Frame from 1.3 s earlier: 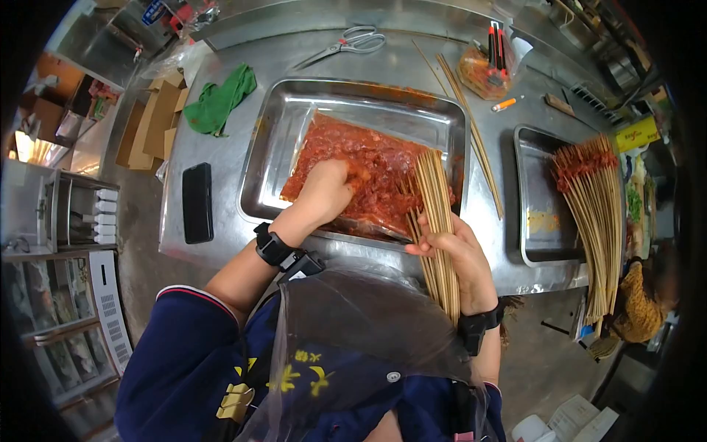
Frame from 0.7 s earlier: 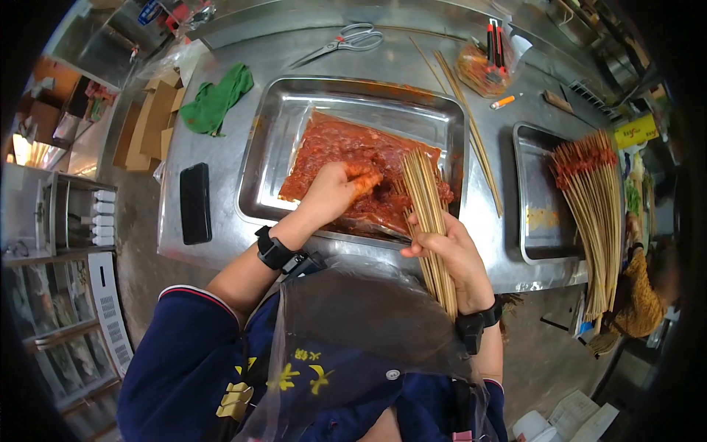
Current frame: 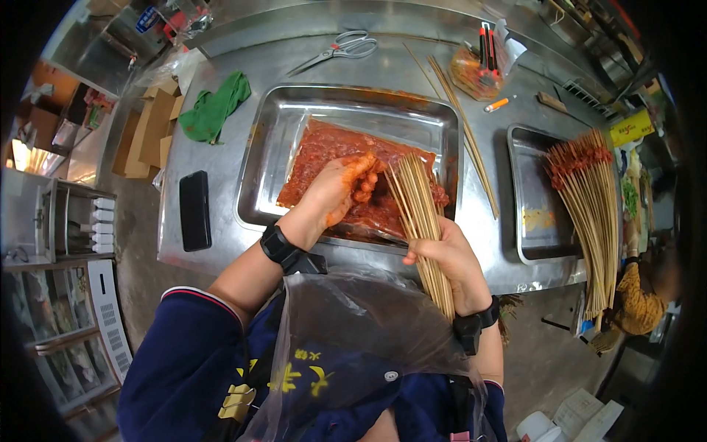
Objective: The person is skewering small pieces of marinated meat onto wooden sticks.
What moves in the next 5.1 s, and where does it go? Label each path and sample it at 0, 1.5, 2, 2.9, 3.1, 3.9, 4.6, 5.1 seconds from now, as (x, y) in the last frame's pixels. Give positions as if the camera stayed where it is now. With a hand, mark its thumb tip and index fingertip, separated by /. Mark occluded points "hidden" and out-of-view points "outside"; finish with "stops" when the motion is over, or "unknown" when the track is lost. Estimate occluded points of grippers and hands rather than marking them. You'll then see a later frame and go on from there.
marinated meat piece: hidden hidden hidden (374, 166) (376, 168) (392, 198) hidden hidden
left hand: (368, 157)/(381, 167) (386, 176)/(388, 183) (355, 199)/(357, 194) (361, 160)/(376, 169) (364, 165)/(378, 167) (387, 194)/(399, 200) (359, 176)/(355, 181) (354, 213)/(346, 206)
right hand: (412, 241)/(408, 228) (428, 234)/(416, 221) (422, 235)/(410, 221) (404, 244)/(406, 230) (404, 243)/(406, 229) (407, 243)/(409, 229) (418, 234)/(411, 220) (418, 235)/(412, 219)

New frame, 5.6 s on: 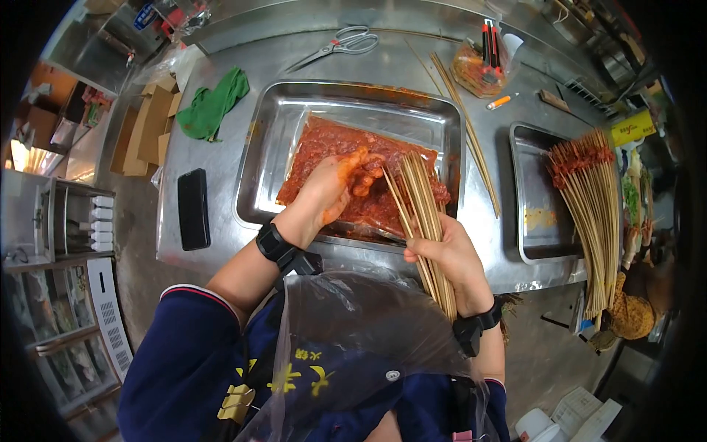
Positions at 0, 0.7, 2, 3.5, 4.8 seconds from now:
marinated meat piece: (374, 162) (387, 161) (396, 193) hidden hidden
left hand: (362, 152)/(377, 160) (368, 156)/(383, 160) (398, 185)/(404, 191) (354, 202)/(357, 194) (383, 187)/(394, 194)

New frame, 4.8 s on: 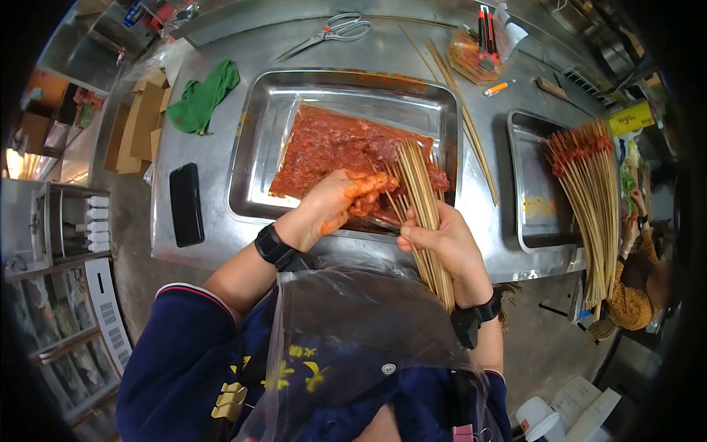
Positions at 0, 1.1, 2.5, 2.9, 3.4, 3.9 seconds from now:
left hand: (378, 176)/(390, 183) (337, 182)/(339, 171) (363, 148)/(372, 155) (354, 135)/(370, 151) (377, 165)/(383, 155) (361, 141)/(370, 144)

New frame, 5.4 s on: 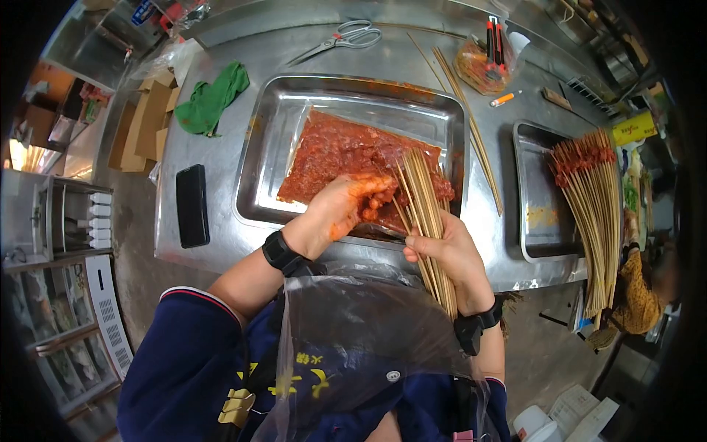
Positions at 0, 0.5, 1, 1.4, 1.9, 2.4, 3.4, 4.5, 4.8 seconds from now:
marinated meat piece: (390, 188) (402, 197) hidden hidden hidden hidden hidden hidden hidden
marinated meat piece: hidden hidden hidden hidden hidden (386, 191) (381, 163) hidden hidden
left hand: (382, 175)/(391, 183) (394, 186)/(396, 197) (355, 164)/(360, 159) (355, 192)/(356, 187) (362, 200)/(361, 196) (380, 211)/(370, 201) (373, 151)/(386, 166) (361, 175)/(364, 171) (369, 211)/(367, 204)
right hand: (411, 237)/(414, 227) (421, 237)/(421, 226) (428, 232)/(419, 216) (424, 235)/(418, 219) (422, 236)/(416, 218) (421, 236)/(415, 218) (410, 243)/(415, 229) (427, 227)/(420, 214) (427, 227)/(420, 215)

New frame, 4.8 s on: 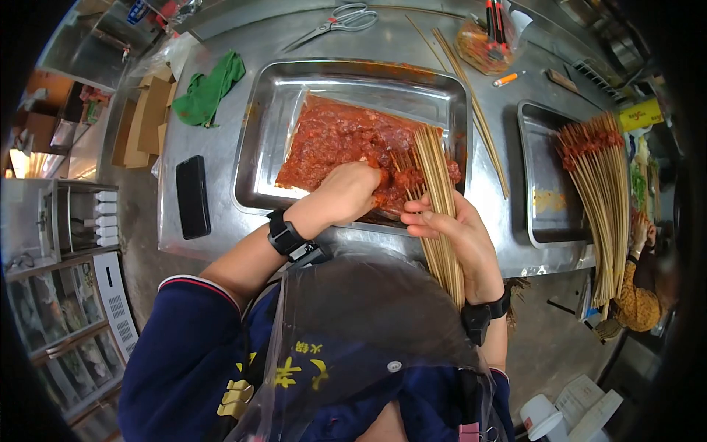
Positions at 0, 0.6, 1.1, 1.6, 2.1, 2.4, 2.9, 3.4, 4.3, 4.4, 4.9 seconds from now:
marinated meat piece: hidden (373, 145) (373, 145) (381, 153) (375, 144) (376, 143) (389, 162) (399, 179) hidden hidden hidden
left hand: (369, 195)/(367, 188) (367, 145)/(376, 145) (357, 128)/(371, 133) (368, 138)/(378, 139) (365, 129)/(380, 141) (367, 133)/(381, 141) (383, 154)/(393, 162) (396, 168)/(398, 178) (361, 180)/(364, 172) (359, 183)/(364, 175) (354, 126)/(375, 144)
right hand: (428, 210)/(421, 198) (418, 218)/(415, 206) (410, 222)/(414, 206) (412, 220)/(413, 207) (411, 221)/(415, 206) (411, 221)/(414, 206) (416, 219)/(418, 206) (421, 216)/(423, 204) (426, 214)/(419, 199) (423, 214)/(418, 203) (406, 222)/(414, 207)

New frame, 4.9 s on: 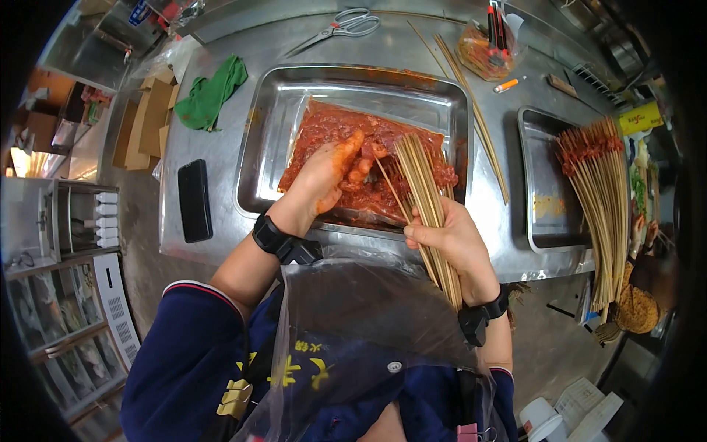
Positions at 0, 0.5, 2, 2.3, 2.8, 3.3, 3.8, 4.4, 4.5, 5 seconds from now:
bundle of wooden skewers: (432, 217) (432, 216) (442, 239) (447, 252) (442, 247) (439, 247) (433, 246) stops
marinated meat piece: (374, 149) (386, 162) hidden hidden hidden hidden hidden hidden hidden hidden
marinated meat piece: hidden hidden hidden hidden (361, 157) (363, 156) (371, 154) (373, 150) (372, 149) (368, 157)
left hand: (357, 133)/(377, 151) (375, 153)/(388, 167) (381, 174)/(380, 163) (381, 179)/(382, 167) (369, 165)/(366, 163) (366, 156)/(370, 159) (369, 150)/(379, 154) (362, 141)/(374, 144) (358, 140)/(370, 141) (370, 149)/(378, 149)
right hand: (407, 229)/(415, 214) (410, 227)/(416, 215) (428, 218)/(419, 200) (432, 223)/(423, 209) (425, 225)/(415, 213) (415, 235)/(415, 225) (405, 233)/(405, 220) (412, 229)/(407, 220) (408, 231)/(408, 221) (403, 234)/(406, 221)

